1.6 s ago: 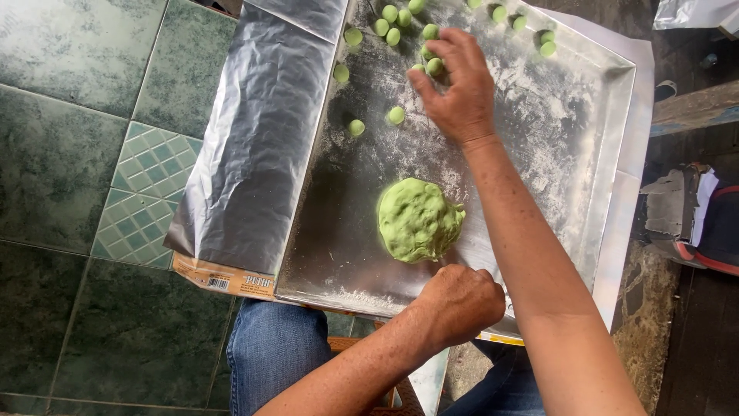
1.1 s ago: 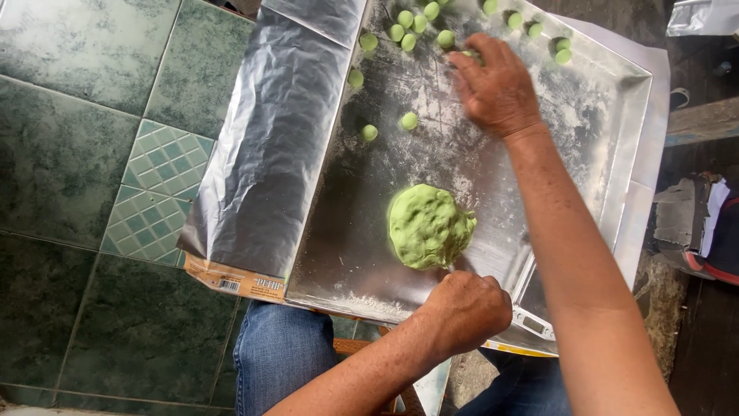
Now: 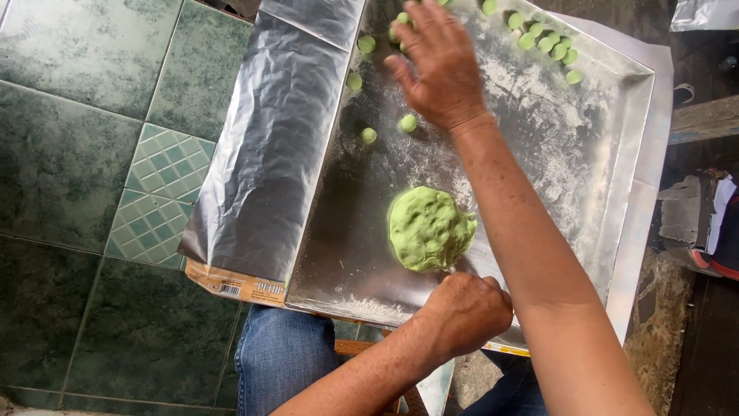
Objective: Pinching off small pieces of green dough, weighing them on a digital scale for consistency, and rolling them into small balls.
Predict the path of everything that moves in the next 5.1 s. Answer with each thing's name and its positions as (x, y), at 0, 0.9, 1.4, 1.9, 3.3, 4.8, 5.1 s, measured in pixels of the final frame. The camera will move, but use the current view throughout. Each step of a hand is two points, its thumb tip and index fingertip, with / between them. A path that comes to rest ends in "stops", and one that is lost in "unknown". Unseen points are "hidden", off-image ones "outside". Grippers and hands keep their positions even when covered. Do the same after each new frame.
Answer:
small piece of green dough: hidden hidden hidden hidden hidden (590, 286) (559, 314)
small green dough ball: (444, 40) (444, 40) (444, 40) (442, 45) (389, 40) stops
left hand: (474, 303)/(480, 313) (469, 303)/(482, 312) (474, 301)/(484, 312) (472, 305)/(484, 315) (473, 303)/(485, 317) (472, 249)/(487, 245) (573, 333)/(577, 323)
right hand: (386, 55)/(395, 23) (458, 29)/(453, 25) (473, 34)/(467, 27) (445, 48)/(449, 43) (399, 88)/(392, 74) (593, 302)/(598, 283) (551, 325)/(562, 306)

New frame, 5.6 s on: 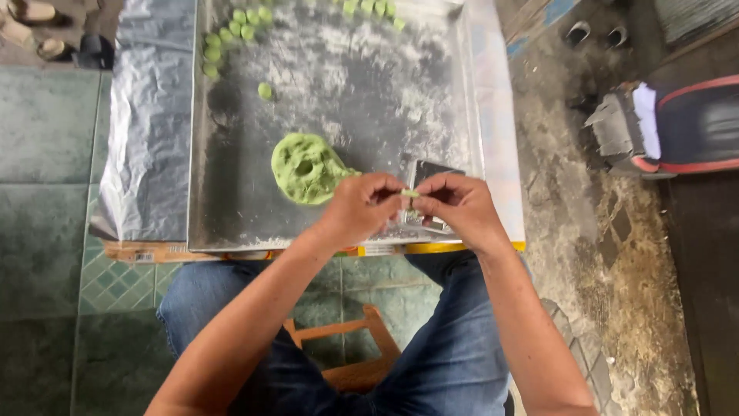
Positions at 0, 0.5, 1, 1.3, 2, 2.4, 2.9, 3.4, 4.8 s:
small piece of green dough: (410, 195) (425, 192) (425, 186) (426, 184) (415, 176) (424, 186) (424, 184) (395, 171) (406, 186)
left hand: (398, 200)/(403, 193) (347, 137)/(346, 132) (327, 151)/(331, 143) (328, 153)/(329, 156) (360, 162)/(365, 158) (331, 157)/(327, 162) (358, 159)/(350, 171) (386, 175)/(389, 165) (358, 160)/(363, 152)
right hand: (415, 202)/(420, 194) (427, 189)/(433, 175) (451, 166)/(450, 164) (439, 183)/(437, 174) (421, 183)/(421, 171) (428, 189)/(428, 180) (428, 185)/(430, 171) (400, 168)/(410, 166) (399, 187)/(404, 180)

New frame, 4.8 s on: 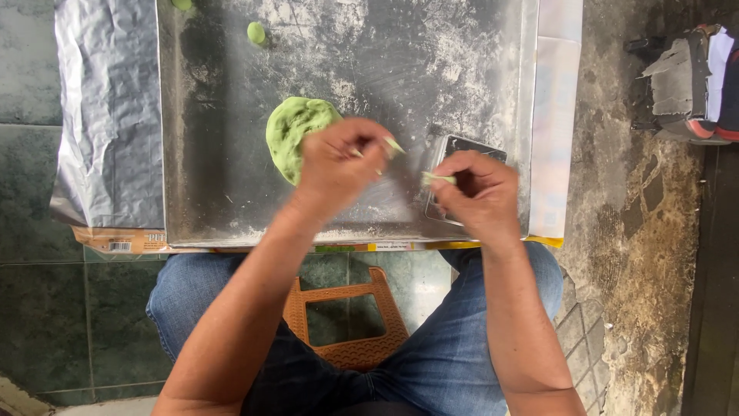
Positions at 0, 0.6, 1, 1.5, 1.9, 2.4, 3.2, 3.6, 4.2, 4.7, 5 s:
small piece of green dough: (438, 178) (463, 173) (433, 174) (415, 169) (420, 176) (416, 168) (417, 171) (418, 164) (420, 174) (421, 176) (413, 164)
left hand: (380, 145)/(387, 136) (342, 140)/(345, 145) (404, 169)/(405, 160) (416, 177)/(416, 162) (405, 175)/(415, 166) (408, 171)/(403, 165) (414, 173)/(425, 155) (413, 162)/(408, 157) (411, 169)/(417, 166) (419, 177)/(416, 170) (397, 154)/(415, 152)
right hand: (429, 180)/(436, 173) (493, 156)/(489, 151) (435, 180)/(440, 171) (427, 174)/(430, 167) (433, 168)/(422, 182) (422, 176)/(425, 168) (438, 154)/(426, 187) (425, 165)/(419, 200) (432, 160)/(427, 181) (438, 152)/(425, 178) (419, 167)/(421, 168)

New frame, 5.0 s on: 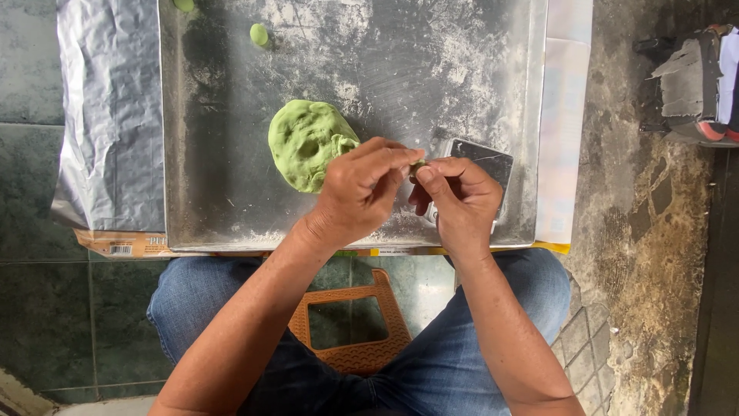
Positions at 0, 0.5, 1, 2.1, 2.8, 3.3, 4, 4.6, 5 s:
small piece of green dough: (417, 169) (418, 174) (417, 177) (429, 182) (423, 171) (425, 163) (420, 165) (415, 168) (416, 173)
left hand: (400, 159)/(418, 158) (404, 176)/(422, 159) (413, 175)/(409, 168) (423, 186)/(433, 164) (418, 162)/(418, 164) (420, 172)/(423, 166) (411, 164)/(419, 153) (408, 167)/(418, 164) (412, 169)/(423, 164)
right hand: (423, 172)/(424, 173) (433, 162)/(429, 181) (433, 160)/(418, 194) (437, 154)/(429, 182) (425, 178)/(437, 169) (436, 161)/(436, 175) (437, 160)/(421, 175) (420, 167)/(416, 178) (423, 168)/(416, 178)

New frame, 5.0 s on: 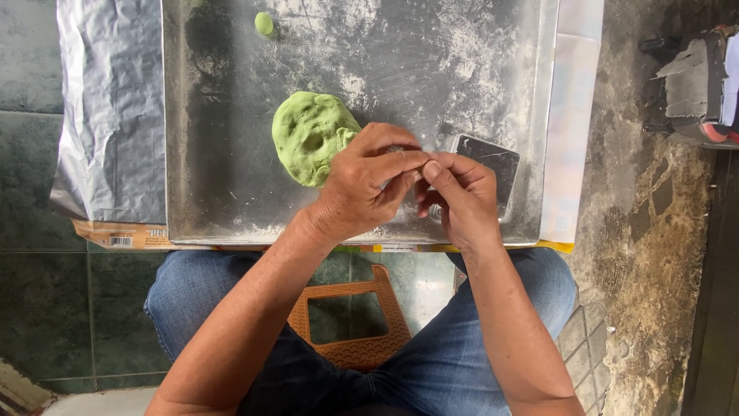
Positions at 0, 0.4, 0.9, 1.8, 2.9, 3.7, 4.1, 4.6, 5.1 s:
left hand: (420, 165)/(431, 160) (420, 168)/(435, 153) (419, 165)/(424, 155) (422, 164)/(431, 144) (412, 167)/(420, 156) (404, 162)/(412, 148) (418, 163)/(423, 151) (410, 156)/(418, 154) (407, 156)/(416, 144)
right hand: (430, 164)/(422, 174) (436, 160)/(426, 170) (431, 162)/(415, 173) (432, 164)/(426, 158) (438, 158)/(428, 161) (422, 166)/(430, 160) (425, 165)/(426, 162) (420, 169)/(426, 160) (434, 163)/(431, 154)

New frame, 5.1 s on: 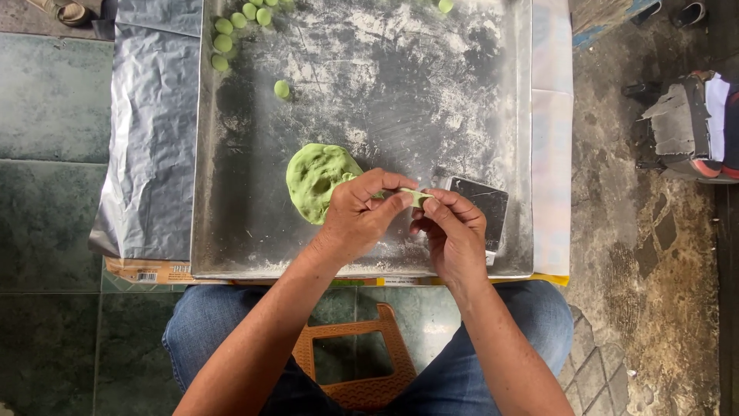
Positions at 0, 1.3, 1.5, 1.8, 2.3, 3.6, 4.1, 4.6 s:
small piece of green dough: (417, 198) (410, 206) (417, 202) (414, 202) (412, 200) hidden (398, 219) (413, 214)
left hand: (405, 198)/(411, 187) (399, 194)/(410, 188) (411, 208)/(413, 190) (402, 199)/(406, 179) (397, 197)/(404, 190) (414, 215)/(419, 203) (397, 227)/(394, 214) (405, 215)/(407, 209)
right hand: (429, 203)/(426, 195) (422, 202)/(426, 199) (432, 196)/(430, 198) (428, 198)/(430, 198) (422, 202)/(423, 197) (423, 209)/(428, 199) (395, 228)/(408, 202) (415, 214)/(418, 213)

